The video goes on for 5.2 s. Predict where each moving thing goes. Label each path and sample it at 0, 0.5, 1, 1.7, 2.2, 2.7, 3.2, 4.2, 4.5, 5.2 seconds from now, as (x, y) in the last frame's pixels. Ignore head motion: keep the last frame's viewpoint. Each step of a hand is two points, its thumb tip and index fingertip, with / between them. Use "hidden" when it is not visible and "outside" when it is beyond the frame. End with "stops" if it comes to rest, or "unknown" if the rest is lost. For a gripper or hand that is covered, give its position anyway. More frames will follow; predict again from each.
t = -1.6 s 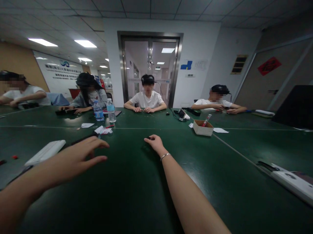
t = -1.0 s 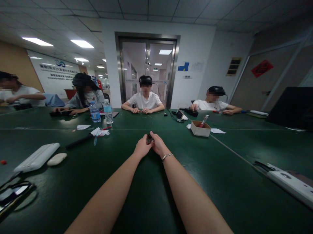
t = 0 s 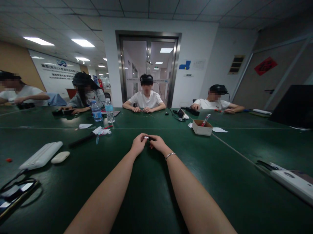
left hand: (146, 138)/(148, 136) (146, 139)/(148, 137) (146, 138)/(147, 137) (147, 136)/(146, 142) (144, 134)/(144, 145) (146, 136)/(145, 141) (145, 136)/(146, 135) stops

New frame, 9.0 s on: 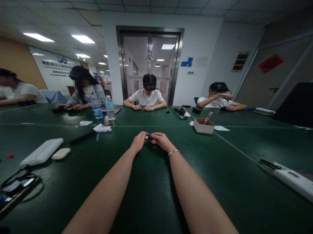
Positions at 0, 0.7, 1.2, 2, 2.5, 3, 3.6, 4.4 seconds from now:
left hand: (145, 133)/(149, 135) (145, 135)/(148, 135) (146, 134)/(148, 136) (146, 133)/(148, 136) (146, 133)/(148, 135) (145, 134)/(147, 134) (146, 132)/(144, 139) (147, 133)/(142, 141)
right hand: (151, 136)/(151, 135) (151, 136)/(151, 135) (151, 136)/(151, 135) (151, 136)/(151, 135) (151, 137)/(151, 135) (151, 136)/(151, 135) (150, 138)/(150, 136) (143, 144)/(146, 141)

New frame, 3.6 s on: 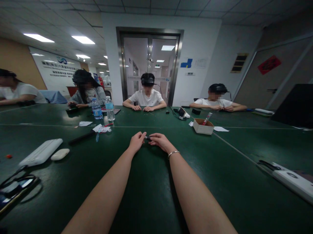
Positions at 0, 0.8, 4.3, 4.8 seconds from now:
right hand: (150, 139)/(150, 136) (142, 145)/(146, 142) unknown

